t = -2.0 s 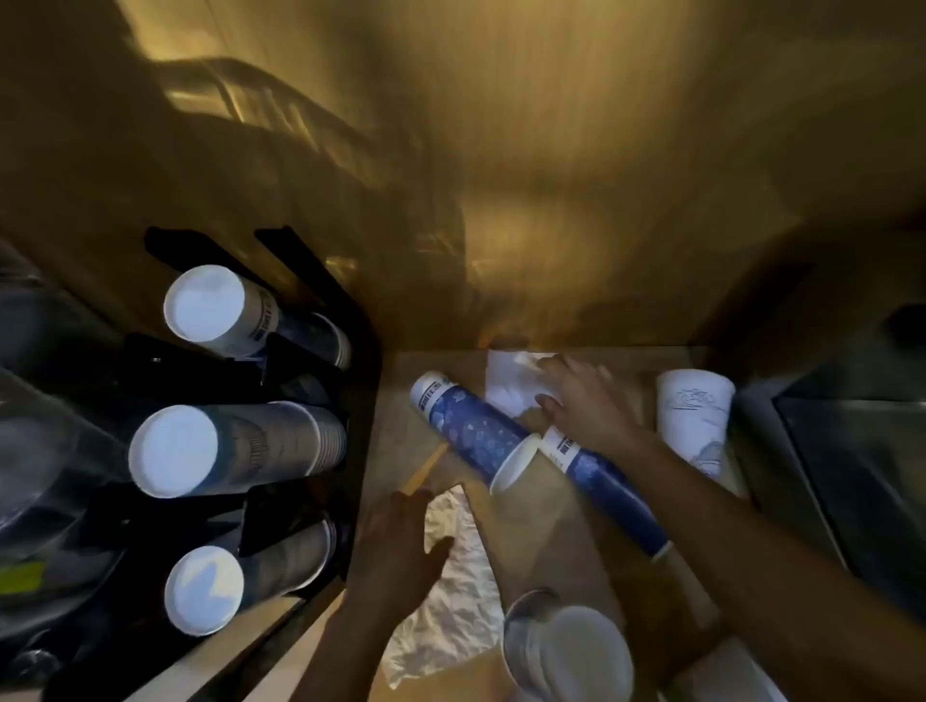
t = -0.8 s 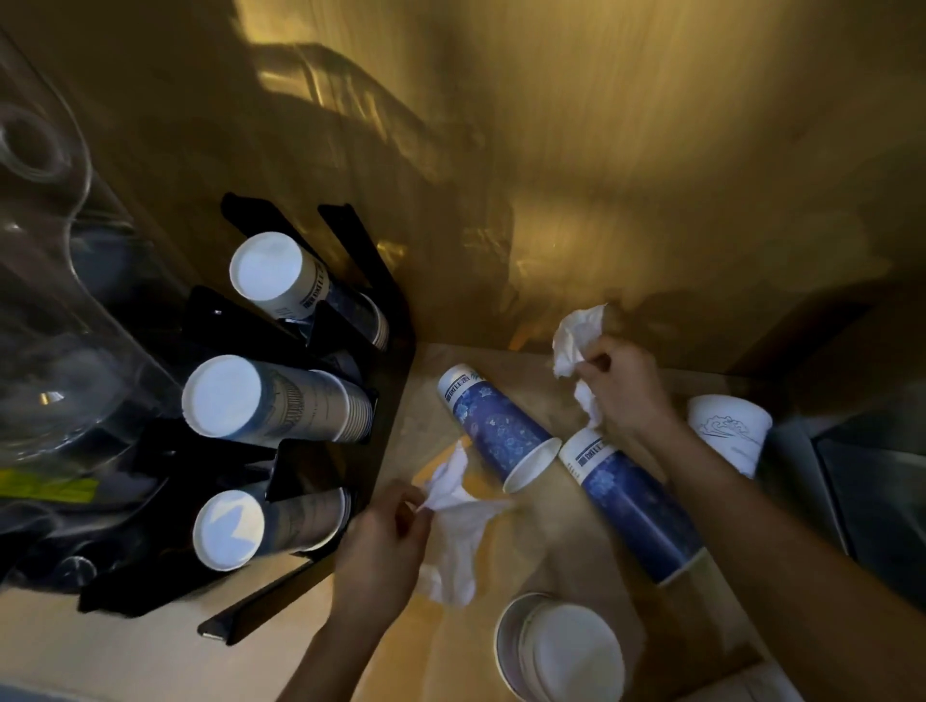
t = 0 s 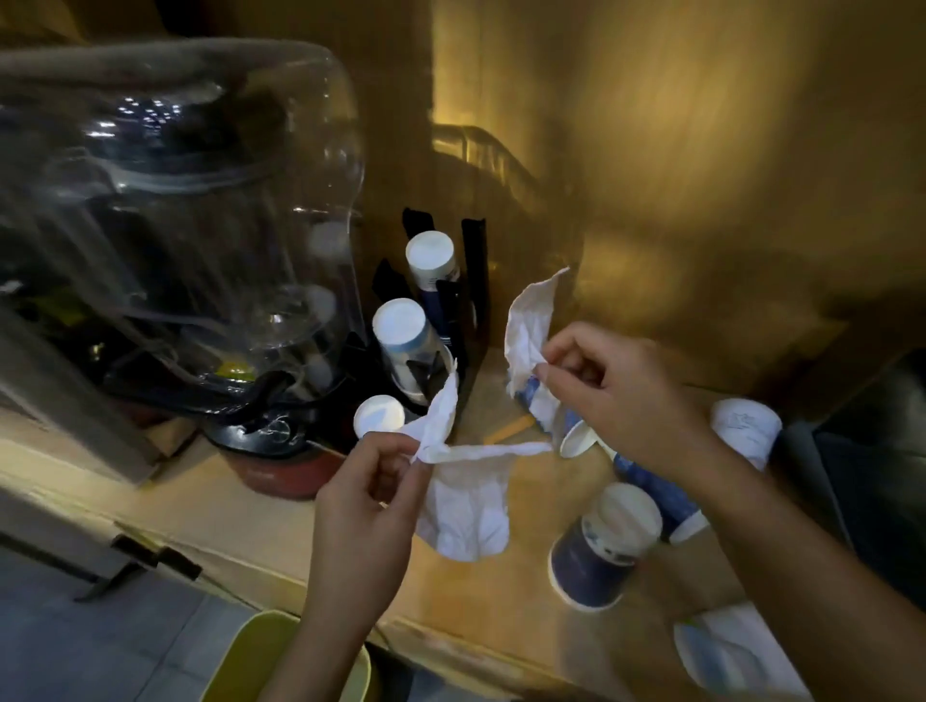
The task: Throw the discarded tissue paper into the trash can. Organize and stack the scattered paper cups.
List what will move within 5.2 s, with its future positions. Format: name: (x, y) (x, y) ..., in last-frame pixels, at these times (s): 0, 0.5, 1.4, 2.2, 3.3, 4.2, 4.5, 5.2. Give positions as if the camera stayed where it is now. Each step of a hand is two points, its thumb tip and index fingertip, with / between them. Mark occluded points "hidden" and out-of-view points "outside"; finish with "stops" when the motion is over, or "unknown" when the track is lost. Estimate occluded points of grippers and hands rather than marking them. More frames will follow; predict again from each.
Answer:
large white tissue: (460, 485) (97, 665) outside outside hidden hidden hidden hidden
small white tissue: (531, 340) (193, 525) (320, 676) hidden hidden hidden hidden hidden
blue paper cup: (567, 424) (567, 424) (567, 424) (567, 424) (567, 424) (567, 424) (567, 424) (556, 405)
blue paper cup: (663, 495) (663, 495) (663, 495) (663, 495) (663, 495) (663, 495) (663, 495) (650, 471)
left hand: (431, 456)/(435, 458) (50, 660)/(37, 667) outside (164, 652)/(164, 636) (532, 401)/(532, 380) (573, 313)/(566, 308) (550, 352)/(548, 355) (554, 388)/(536, 422)
right hand: (534, 368)/(543, 374) (185, 563)/(198, 562) outside (193, 635)/(198, 608) (589, 404)/(588, 362) (674, 368)/(670, 356) (658, 399)/(663, 386) (630, 452)/(651, 433)

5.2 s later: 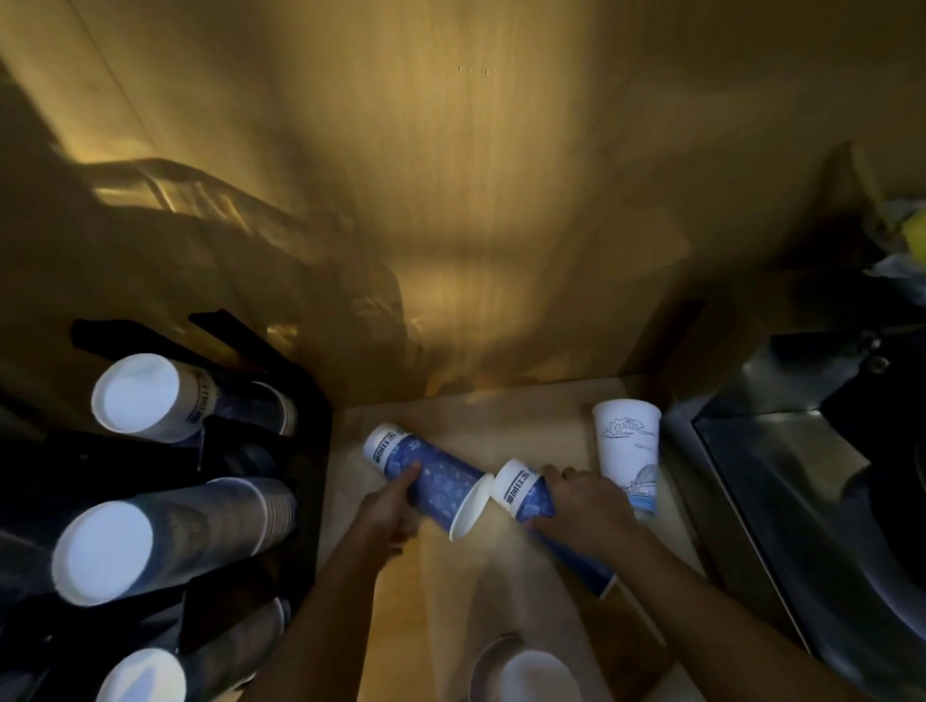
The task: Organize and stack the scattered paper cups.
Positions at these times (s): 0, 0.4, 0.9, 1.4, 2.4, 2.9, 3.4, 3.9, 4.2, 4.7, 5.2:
blue paper cup: (430, 479) (437, 472) (436, 476) (450, 502) hidden hidden hidden hidden hidden hidden hidden
blue paper cup: (553, 524) (553, 530) (566, 481) (557, 403) (469, 513) (458, 494) stops
white printed paper cup: (628, 454) (628, 454) (628, 454) (628, 454) (628, 454) (628, 454) (628, 454) (628, 454) (644, 456) (638, 452) (590, 489)
white printed paper cup: outside outside outside outside outside outside outside outside outside (711, 657) (698, 482)
left hand: (420, 463)/(415, 502) (437, 441)/(426, 459) (460, 505)/(413, 461) (469, 530)/(429, 472) (457, 486)/(451, 459) (450, 469)/(450, 442) (567, 449)/(553, 405) (623, 495)/(644, 469) (582, 506)/(626, 500) (633, 499)/(662, 458) (611, 509)/(576, 445)
right hand: (526, 510)/(543, 471) (522, 514)/(544, 479) (537, 469)/(568, 409) (545, 424)/(590, 361) (451, 548)/(472, 464) (458, 521)/(467, 448) (613, 587)/(618, 524) outside/(642, 682) outside/(651, 665) (672, 689)/(668, 585) (658, 486)/(728, 421)

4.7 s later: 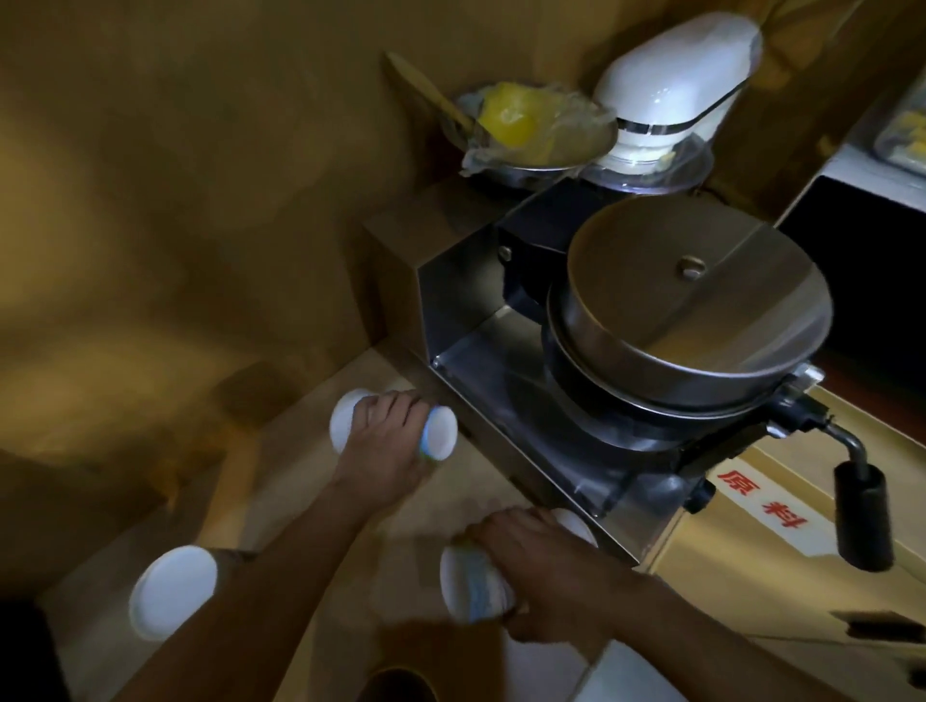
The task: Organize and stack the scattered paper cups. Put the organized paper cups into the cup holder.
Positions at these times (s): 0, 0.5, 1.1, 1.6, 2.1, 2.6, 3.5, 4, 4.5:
white printed paper cup: (392, 426) (345, 506) (336, 538) hidden hidden hidden hidden hidden hidden
white printed paper cup: (514, 567) (395, 457) (264, 512) (311, 578) (289, 570) (266, 676) stops
stack of nested blue paper cups: (396, 688) (396, 688) (396, 688) (396, 688) (396, 688) (396, 688) outside outside outside
white printed paper cup: hidden hidden hidden hidden hidden hidden hidden (267, 631) (231, 663)
left hand: (418, 464)/(424, 411) (388, 498)/(325, 462) (386, 526)/(332, 487) (308, 554)/(303, 528) (335, 514)/(324, 461) (303, 544)/(285, 511) (312, 683)/(328, 692) (311, 678)/(227, 628) (316, 683)/(189, 637)
right hand: (500, 617)/(465, 529) (400, 462)/(412, 374) (362, 469)/(382, 376) (367, 540)/(347, 479) (353, 521)/(332, 468) (376, 510)/(355, 461) (345, 655)/(356, 657) outside/(294, 615) (279, 665)/(245, 665)

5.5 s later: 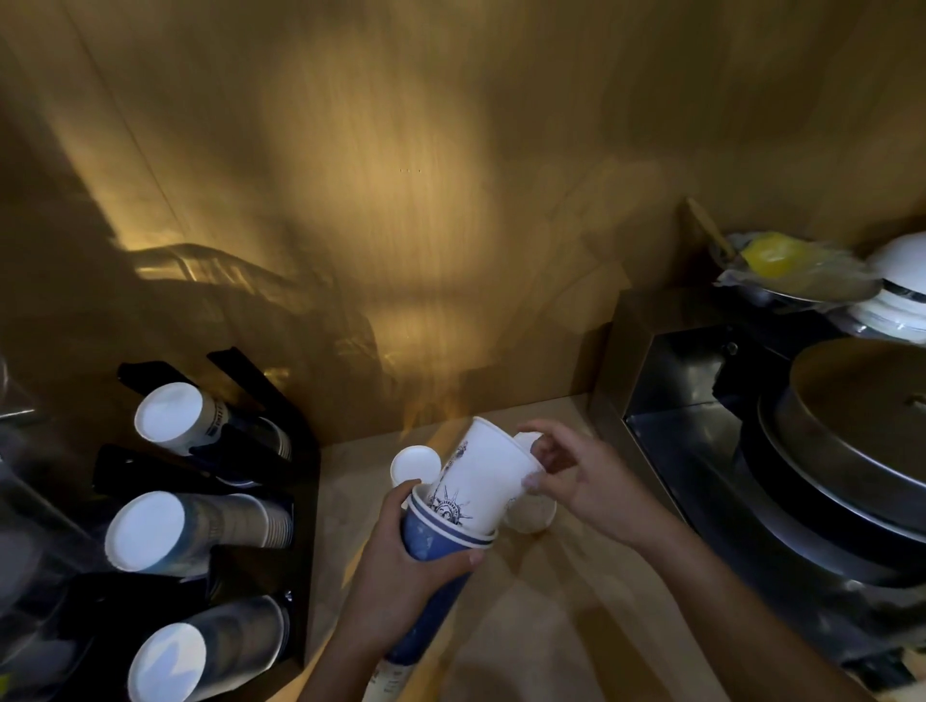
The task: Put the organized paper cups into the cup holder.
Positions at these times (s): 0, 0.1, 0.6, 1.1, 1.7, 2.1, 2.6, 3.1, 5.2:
stack of nested blue paper cups: (427, 586) (425, 586) (423, 596) (374, 612) (306, 660) (346, 653) (412, 636) (435, 628) (344, 412)
white printed paper cup: (480, 478) (478, 475) (467, 508) (456, 498) (455, 397) (540, 390) (512, 465) stops
left hand: (480, 560)/(438, 491) (482, 558)/(438, 481) (477, 566)/(443, 493) (431, 573)/(401, 507) (363, 611)/(303, 552) (370, 584)/(338, 554) (453, 576)/(408, 535) (487, 565)/(436, 517) (272, 483)/(293, 440)
right hand: (520, 476)/(507, 429) (523, 496)/(485, 427) (499, 539)/(453, 482) (503, 519)/(480, 447) (429, 451)/(471, 392) (506, 435)/(558, 384) (545, 485)/(543, 482) (472, 543)/(472, 561) (339, 514)/(345, 420)

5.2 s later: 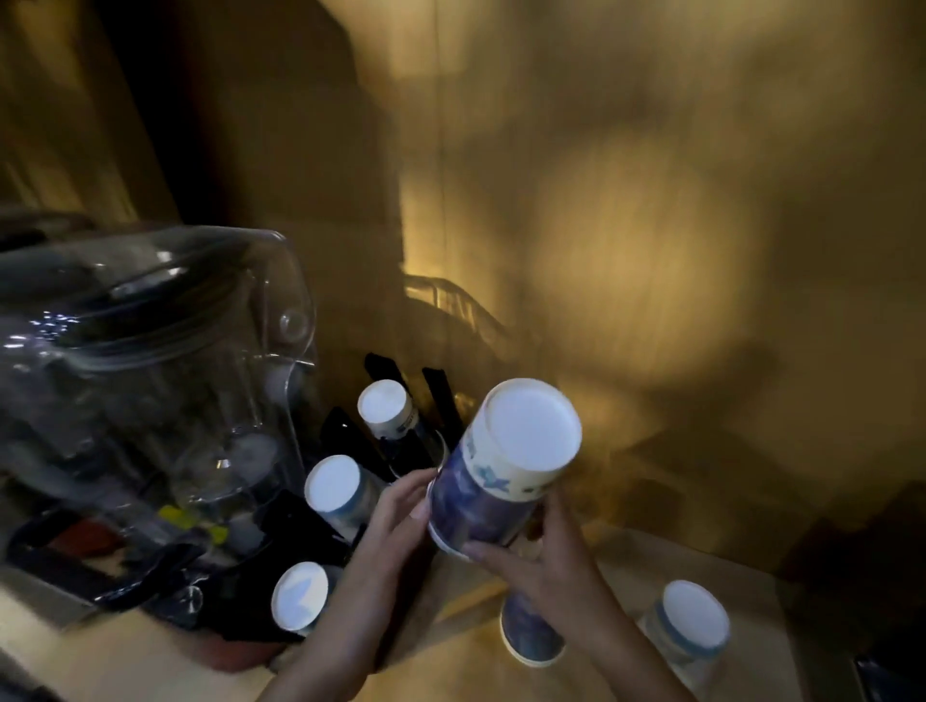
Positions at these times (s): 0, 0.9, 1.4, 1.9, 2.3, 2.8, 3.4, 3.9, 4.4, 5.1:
blue paper cup: (531, 630) (531, 630) (531, 630) (531, 630) (531, 589) (531, 580) (480, 374) (374, 335) (381, 382) (389, 410)
stack of nested blue paper cups: (501, 470) (369, 360) (365, 400) (372, 414) (372, 414) (372, 414) (372, 414) (372, 414) hidden hidden
left hand: (421, 498)/(451, 470) (333, 356)/(366, 367) (385, 419)/(382, 392) (464, 426)/(462, 398) (513, 522)/(521, 522) (517, 517)/(539, 537) (444, 327)/(482, 331) (335, 286)/(376, 300) (358, 341)/(365, 336) (387, 367)/(386, 344)
right hand: (459, 562)/(498, 476) (364, 415)/(416, 370) (382, 416)/(401, 375) (501, 439)/(519, 430) (505, 592)/(535, 527) (502, 582)/(535, 519) (455, 398)/(496, 323) (348, 349)/(387, 284) (357, 404)/(390, 338) (414, 415)/(445, 362)

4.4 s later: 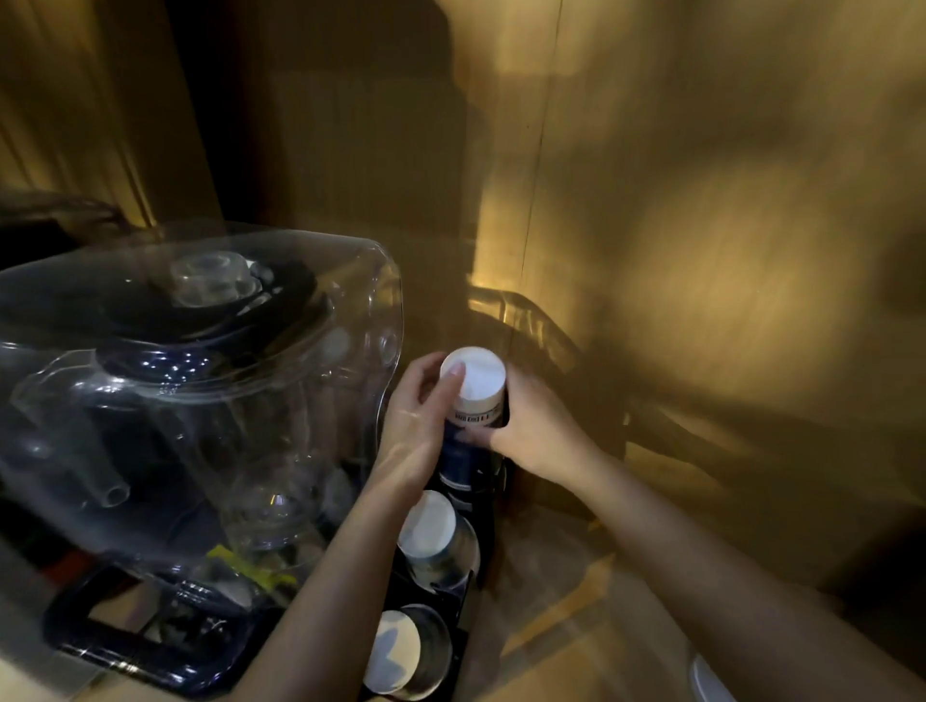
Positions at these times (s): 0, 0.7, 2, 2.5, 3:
blue paper cup: (470, 408) (468, 437) stops
white printed paper cup: (708, 680) (708, 680) (782, 688) (760, 603) (638, 488)
left hand: (462, 367)/(457, 359) (486, 394)/(474, 366) (734, 642)/(740, 649) (692, 568)/(691, 568) (534, 470)/(559, 455)
right hand: (451, 434)/(477, 360) (511, 446)/(532, 386) (742, 692)/(777, 631) (720, 611)/(751, 547) (589, 502)/(626, 399)

